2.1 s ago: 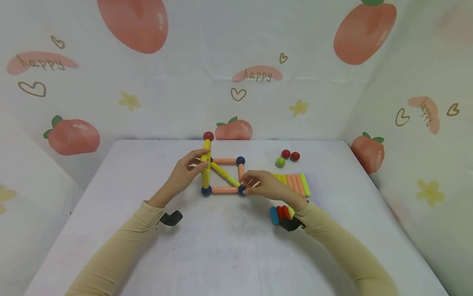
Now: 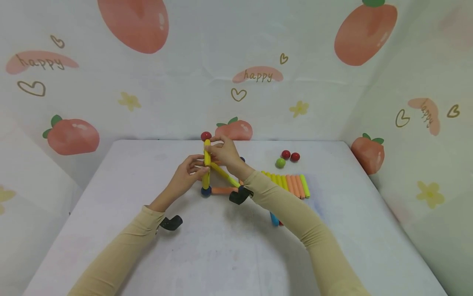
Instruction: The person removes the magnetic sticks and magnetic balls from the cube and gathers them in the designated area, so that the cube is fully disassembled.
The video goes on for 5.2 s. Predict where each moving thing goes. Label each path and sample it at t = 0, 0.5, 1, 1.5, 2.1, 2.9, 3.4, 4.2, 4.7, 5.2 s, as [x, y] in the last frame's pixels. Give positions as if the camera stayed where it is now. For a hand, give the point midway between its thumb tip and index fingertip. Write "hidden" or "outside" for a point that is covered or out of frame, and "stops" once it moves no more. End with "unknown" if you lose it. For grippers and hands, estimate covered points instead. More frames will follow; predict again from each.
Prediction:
long yellow magnetic stick: [208, 153] [220, 151] [261, 166] [261, 179] [258, 181] stops
long yellow magnetic stick: [206, 179] [206, 179] [206, 178] [206, 179] [206, 179] [206, 179] [206, 179] [210, 187] [222, 184] [231, 174]
red magnetic ball: [206, 136] [206, 136] [206, 136] [206, 136] [206, 136] [206, 136] [209, 137] [195, 145] [181, 162] [189, 167]
long yellow magnetic stick: hidden [208, 154] [208, 154] [208, 154] [208, 154] [208, 154] [208, 154] [202, 165] [197, 174] [207, 175]
short lime-green magnetic stick: hidden hidden hidden hidden hidden hidden hidden hidden [213, 188] [223, 183]
dark blue magnetic ball: [206, 192] [206, 192] [206, 192] [206, 192] [206, 192] [206, 192] [206, 192] [211, 197] [223, 196] [232, 187]
square frame of magnetic sticks and balls: [225, 176] [225, 176] [225, 176] [225, 176] [225, 176] [225, 176] [225, 176] [221, 177] [216, 177] [214, 173]
left hand: [204, 163] [207, 166] [208, 173] [208, 174] [208, 174] [201, 160] [205, 138] [200, 148] [188, 167] [198, 172]
right hand: [204, 143] [214, 141] [254, 157] [254, 170] [253, 173] [236, 163] [204, 172] [204, 185] [217, 185] [225, 172]

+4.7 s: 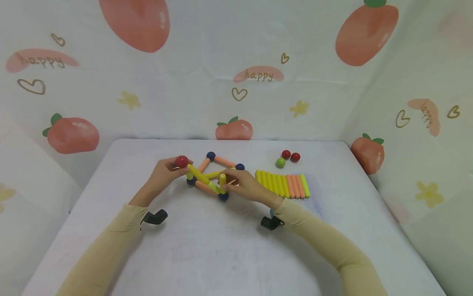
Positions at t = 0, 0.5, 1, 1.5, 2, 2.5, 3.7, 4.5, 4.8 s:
long yellow magnetic stick: [222, 183] [232, 173] [231, 174] [243, 165] [253, 177] [252, 182] [257, 177] stops
red magnetic ball: [182, 161] [190, 166] [190, 166] [189, 166] [190, 166] [190, 166] [190, 166] [190, 167] [192, 158]
long yellow magnetic stick: [197, 173] [207, 174] stops
short lime-green magnetic stick: [214, 187] [223, 182] stops
long lime-green magnetic stick: [188, 173] [194, 179] stops
dark blue magnetic ball: [223, 196] [232, 187] stops
left hand: [189, 167] [198, 171] stops
right hand: [217, 184] [226, 172] [226, 171] [238, 160] [248, 170] [250, 172] [220, 156] [180, 173] [186, 161]

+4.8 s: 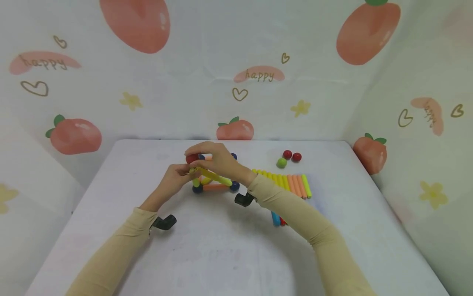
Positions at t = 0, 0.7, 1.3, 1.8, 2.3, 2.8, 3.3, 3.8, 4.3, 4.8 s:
red magnetic ball: [191, 159] [291, 145] [293, 162] stops
long yellow magnetic stick: [209, 174] [209, 174] [208, 174] [208, 173] [209, 174] [207, 173] [216, 166] [240, 159] [248, 176] [250, 178]
right hand: [186, 161] [288, 142] [290, 160] [290, 161] [246, 163] [205, 178] [210, 170] [232, 156] [242, 170] [244, 172]

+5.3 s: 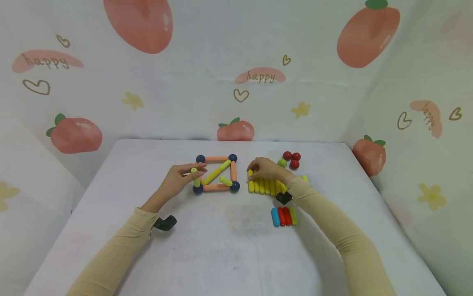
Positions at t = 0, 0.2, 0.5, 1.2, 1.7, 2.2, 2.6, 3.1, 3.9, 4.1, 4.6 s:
short lime-green magnetic stick: [226, 181] [226, 181] [226, 181] [226, 181] [225, 180] [226, 178] [254, 171] [295, 204] [299, 214] stops
left hand: [201, 171] [201, 170] [201, 170] [202, 170] [202, 171] [202, 174] [201, 178] [200, 182] stops
right hand: [246, 175] [246, 176] [247, 176] [241, 171] [220, 181] [222, 178] [250, 172] [293, 202] [295, 211] [295, 211] [296, 205]

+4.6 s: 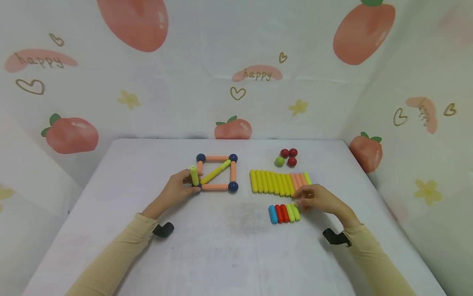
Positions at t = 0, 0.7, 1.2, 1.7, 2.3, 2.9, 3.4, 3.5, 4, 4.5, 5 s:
long lime-green magnetic stick: [194, 176] [195, 177] [194, 177] [192, 176] [256, 164] [318, 176] [317, 182] stops
right hand: [293, 202] [191, 171] [189, 175] [188, 176] [252, 157] [314, 168] [313, 175] stops

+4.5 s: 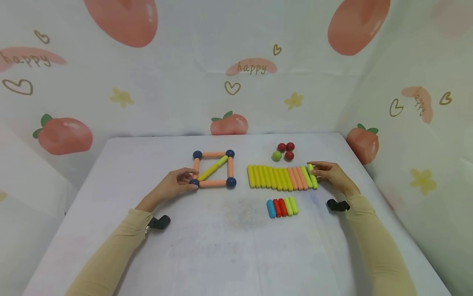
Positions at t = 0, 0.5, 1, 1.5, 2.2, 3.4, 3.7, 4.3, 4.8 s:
dark blue magnetic ball: [231, 183] [231, 183] [231, 183] [231, 183] [231, 182] [236, 194] [243, 214] [248, 224] [276, 146]
right hand: [309, 168] [308, 168] [309, 166] [284, 155] [227, 181] [226, 179] [227, 188] [244, 228] [271, 145]

